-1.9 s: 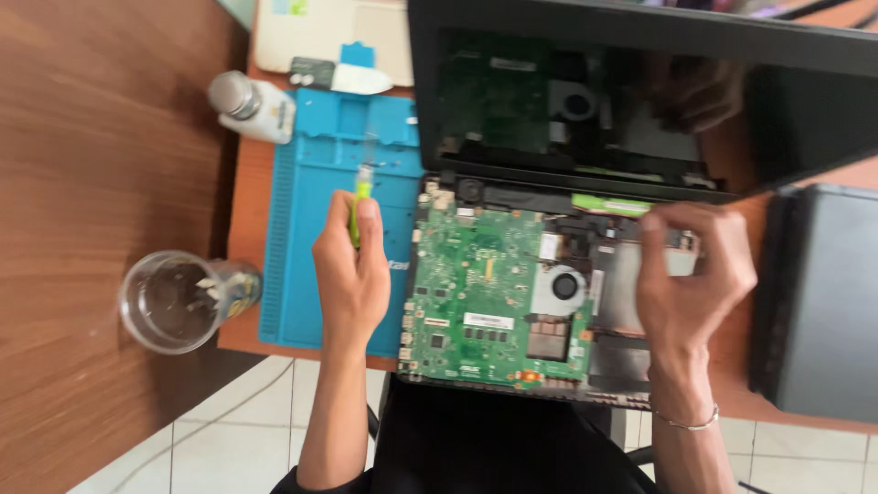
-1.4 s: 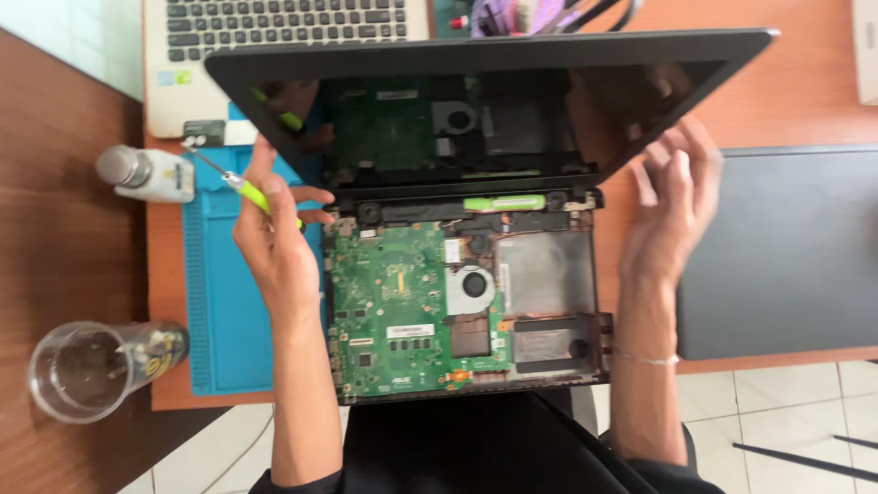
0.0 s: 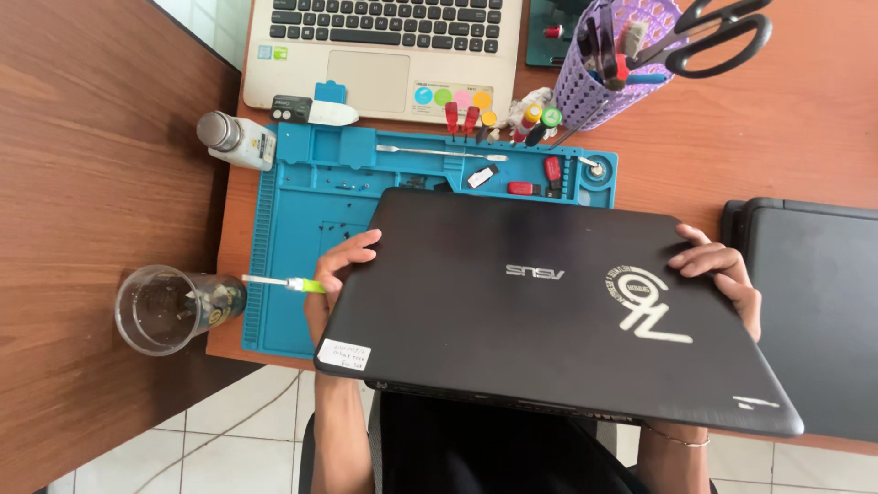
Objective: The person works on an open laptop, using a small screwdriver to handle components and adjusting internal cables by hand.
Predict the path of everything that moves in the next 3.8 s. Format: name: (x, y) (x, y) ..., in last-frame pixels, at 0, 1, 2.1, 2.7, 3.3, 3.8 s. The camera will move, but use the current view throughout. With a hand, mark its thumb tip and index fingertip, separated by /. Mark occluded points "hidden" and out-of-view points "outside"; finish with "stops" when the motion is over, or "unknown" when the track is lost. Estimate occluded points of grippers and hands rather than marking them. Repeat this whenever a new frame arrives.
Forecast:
small green-handled screwdriver: (302, 284) (318, 297) (373, 199) (380, 196) (361, 235) (333, 282)
black ASUS laptop with exposed motherboard: (549, 302) (566, 323) (595, 326) (593, 329) (577, 323) (549, 342)
left hand: (327, 279)/(372, 260) (343, 292)/(391, 252) (366, 209)/(368, 190) (373, 205)/(377, 188) (354, 244)/(356, 231) (327, 290)/(331, 280)
right hand: (729, 281)/(690, 277) (800, 290)/(728, 302) (828, 292)/(750, 311) (827, 300)/(753, 313) (788, 291)/(799, 256) (536, 320)/(526, 315)

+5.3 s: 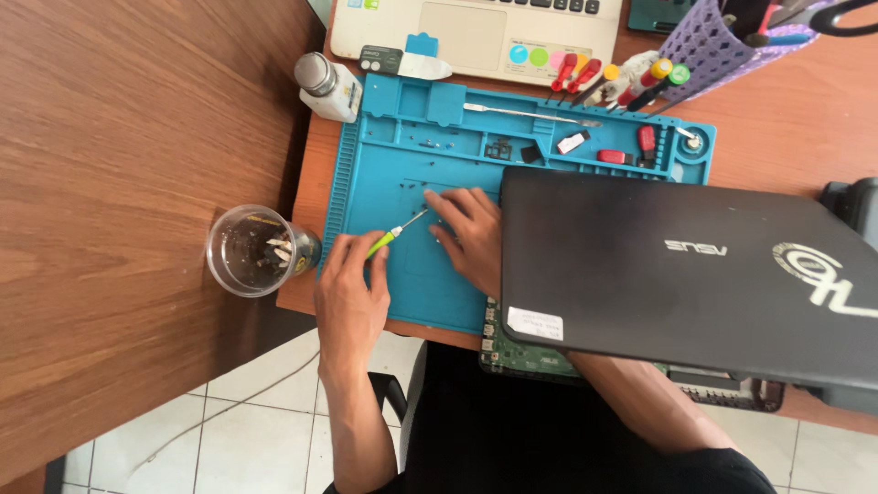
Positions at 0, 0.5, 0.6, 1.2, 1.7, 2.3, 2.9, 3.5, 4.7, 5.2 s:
small green-handled screwdriver: (386, 239) (393, 266) (403, 288) (408, 285) (435, 159) outside outside (448, 186) (406, 269) (406, 271)
black ASUS laptop with exposed motherboard: (679, 281) (679, 281) (679, 281) (651, 315) (658, 299) (681, 233) (670, 225) (653, 224) (640, 223) (640, 223)
left hand: (381, 248)/(381, 235) (424, 268)/(417, 249) (445, 300)/(421, 253) (465, 306)/(442, 252) (492, 161)/(468, 159) outside/(483, 45) outside/(475, 26) (490, 176)/(471, 193) (409, 273)/(407, 259) (409, 276)/(403, 267)
right hand: (434, 229)/(426, 191) (539, 324)/(554, 318) (624, 336)/(663, 348) (717, 307)/outside (701, 320)/outside (692, 317)/(809, 275) (706, 318)/(788, 272) (693, 318)/(737, 269) (647, 278)/(651, 267) (648, 285)/(653, 268)

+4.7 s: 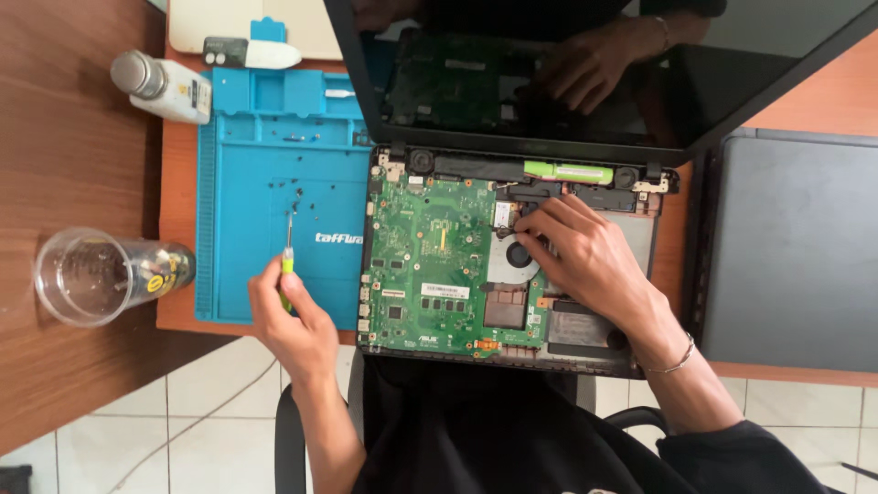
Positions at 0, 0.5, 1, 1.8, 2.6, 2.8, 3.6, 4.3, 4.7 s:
small green-handled screwdriver: (287, 268) (295, 269) (282, 270) (263, 268) stops
thin black antenna wire: hidden (513, 236) (523, 228) (523, 218) (521, 222) (522, 222) (522, 224) (518, 227) (515, 227)
left hand: (289, 271)/(287, 258) (299, 273)/(290, 265) (285, 277)/(275, 269) (451, 252)/(485, 224) (471, 239)/(480, 229) (487, 227)/(480, 219) (473, 243)/(489, 232) (478, 257)/(499, 238) (474, 256)/(496, 234)
right hand: (523, 239)/(525, 228) (525, 245)/(527, 228) (539, 231)/(542, 222) (535, 223)/(538, 203) (533, 226)/(536, 212) (533, 227)/(538, 211) (534, 228)/(537, 217) (529, 237)/(532, 223) (528, 238)/(530, 222)

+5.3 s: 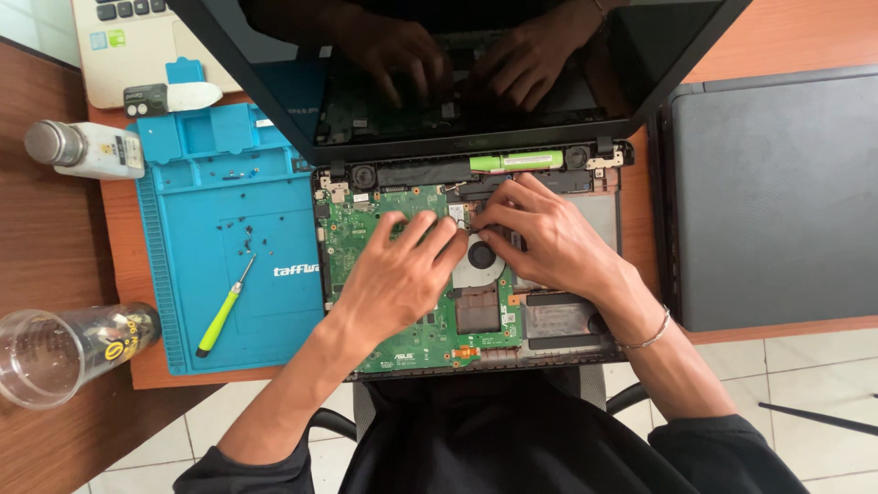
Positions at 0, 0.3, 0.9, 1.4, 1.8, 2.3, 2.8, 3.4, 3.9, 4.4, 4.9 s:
left hand: (444, 259)/(455, 239) (437, 265)/(452, 233) (441, 265)/(460, 236) (445, 255)/(459, 234) (437, 264)/(457, 237) (442, 266)/(455, 239) (415, 258)/(433, 225) (408, 267)/(432, 236) (406, 264)/(440, 235) (430, 270)/(448, 235) (438, 243)/(446, 219)

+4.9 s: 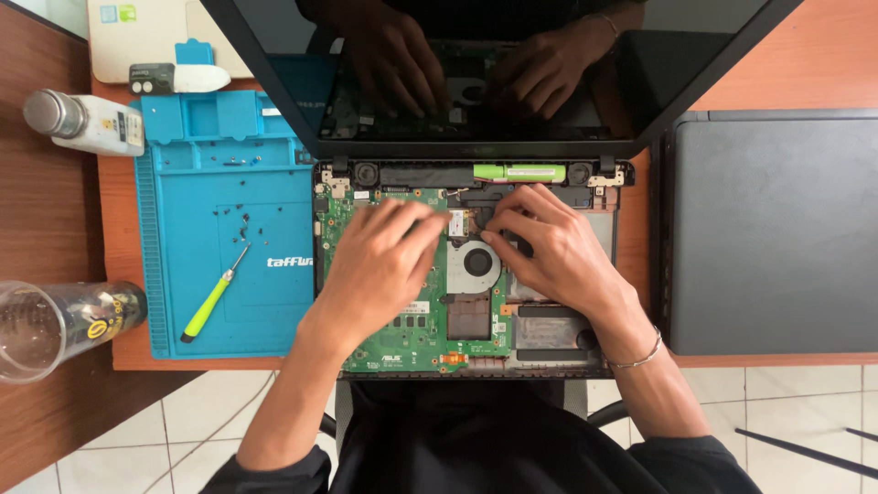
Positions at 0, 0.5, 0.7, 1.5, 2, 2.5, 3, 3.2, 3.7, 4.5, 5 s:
left hand: (435, 242)/(445, 218) (442, 220)/(436, 218) (440, 218)/(431, 219) (444, 230)/(453, 217) (443, 231)/(457, 216) (443, 235)/(459, 213) (442, 233)/(460, 212) (439, 233)/(457, 213) (443, 239)/(460, 215) (426, 216)/(440, 194) (427, 222)/(441, 196)
right hand: (485, 238)/(493, 229) (508, 231)/(501, 207) (512, 221)/(498, 205) (486, 235)/(481, 216) (494, 233)/(484, 214) (493, 233)/(486, 216) (492, 230)/(488, 211) (493, 230)/(490, 214) (495, 227)/(494, 215) (492, 227)/(490, 217) (487, 230)/(480, 202)

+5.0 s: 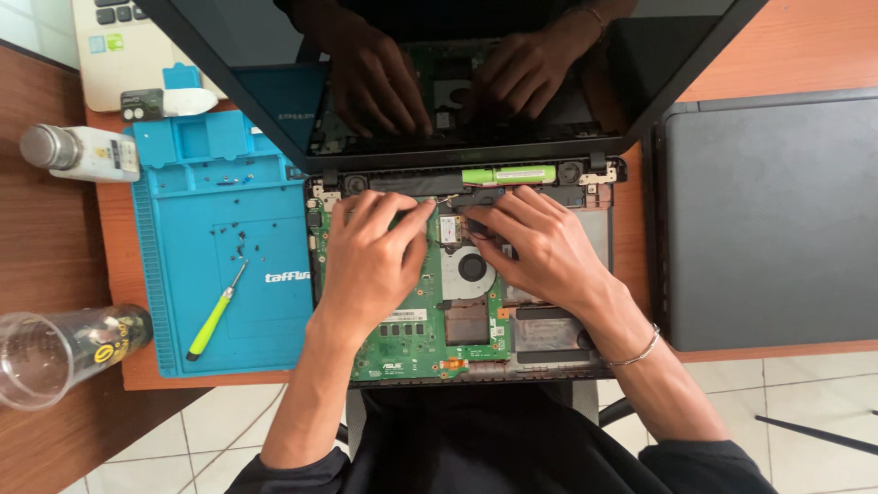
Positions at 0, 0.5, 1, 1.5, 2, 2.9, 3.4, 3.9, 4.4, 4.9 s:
right hand: (479, 237)/(470, 210) (469, 237)/(446, 195) (469, 236)/(447, 200) (468, 237)/(441, 201) (470, 238)/(440, 204) (470, 237)/(446, 200) (472, 241)/(440, 197) (472, 241)/(438, 198) (473, 242)/(439, 196) (469, 234)/(446, 196)

